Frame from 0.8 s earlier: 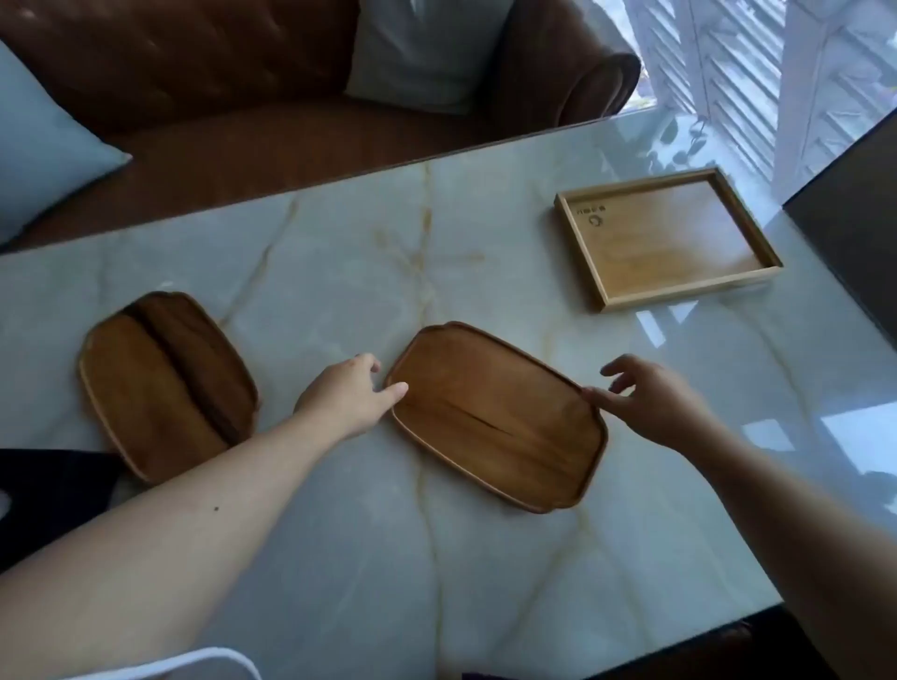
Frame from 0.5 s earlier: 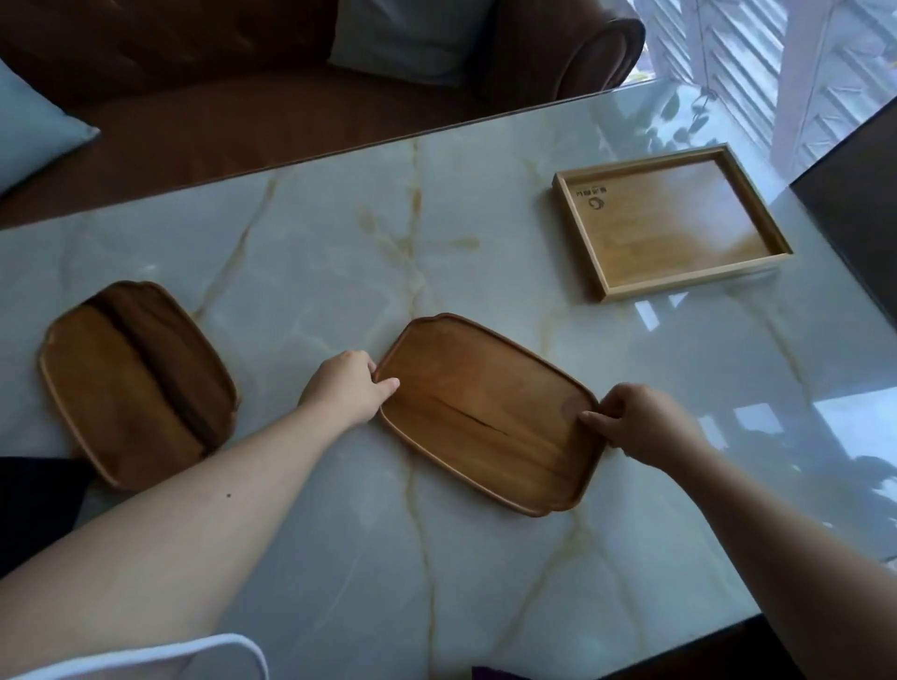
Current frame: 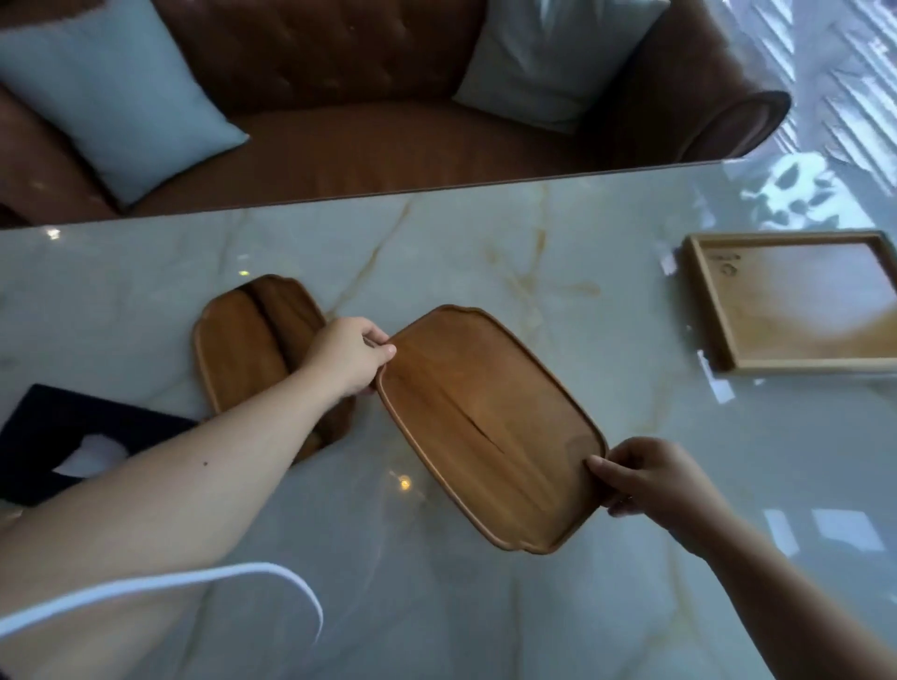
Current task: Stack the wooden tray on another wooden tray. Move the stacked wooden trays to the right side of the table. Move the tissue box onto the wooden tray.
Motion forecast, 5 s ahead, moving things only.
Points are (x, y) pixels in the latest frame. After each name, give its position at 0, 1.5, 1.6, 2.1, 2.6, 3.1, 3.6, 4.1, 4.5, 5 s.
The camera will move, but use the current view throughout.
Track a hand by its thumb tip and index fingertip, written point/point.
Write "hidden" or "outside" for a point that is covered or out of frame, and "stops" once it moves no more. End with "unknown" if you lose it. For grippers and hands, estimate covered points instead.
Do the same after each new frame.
brown wooden tray with notched corners: (491, 428) (278, 367) (277, 368) (298, 380) (448, 408) (705, 479) (864, 494) (873, 487) (882, 488) (882, 488)
wooden tray with dark stripe: (269, 358) hidden hidden (292, 384) hidden hidden hidden hidden hidden hidden
left hand: (392, 348)/(390, 350) (201, 300)/(208, 298) (203, 297)/(211, 288) (237, 286)/(235, 294) (350, 334)/(341, 346) (588, 436)/(583, 451) (755, 477)/(754, 487) (778, 475)/(766, 488) (758, 467)/(718, 403) (435, 466)/(420, 380)
right hand: (588, 464)/(603, 479) (336, 397)/(361, 415) (334, 405)/(351, 430) (380, 424)/(379, 432) (573, 423)/(561, 406) (863, 462)/(835, 448) outside outside (849, 461)/(878, 385) (496, 469)/(495, 367)

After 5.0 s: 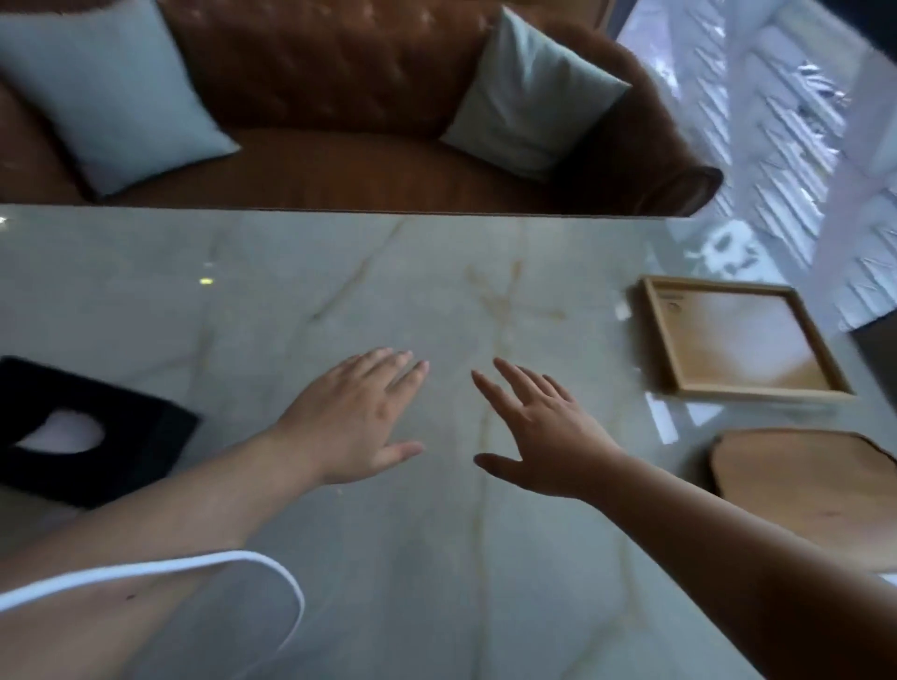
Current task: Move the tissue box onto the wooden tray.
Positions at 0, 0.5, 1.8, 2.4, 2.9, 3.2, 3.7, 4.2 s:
black tissue box: (77, 432) (77, 432) (270, 432) (610, 386) (749, 347) (768, 330) stops
left hand: (419, 449)/(407, 374) (36, 464)/(47, 361) (197, 488)/(228, 367) (586, 434)/(561, 329) (735, 378)/(716, 291) (762, 358)/(740, 276) (760, 355)/(728, 279) (760, 361)/(734, 281)
right hand: (473, 457)/(477, 366) (174, 485)/(191, 379) (316, 506)/(318, 381) (668, 446)/(631, 344) (801, 394)/(758, 305) (816, 372)/(776, 284) (823, 361)/(764, 281) (816, 366)/(768, 282)

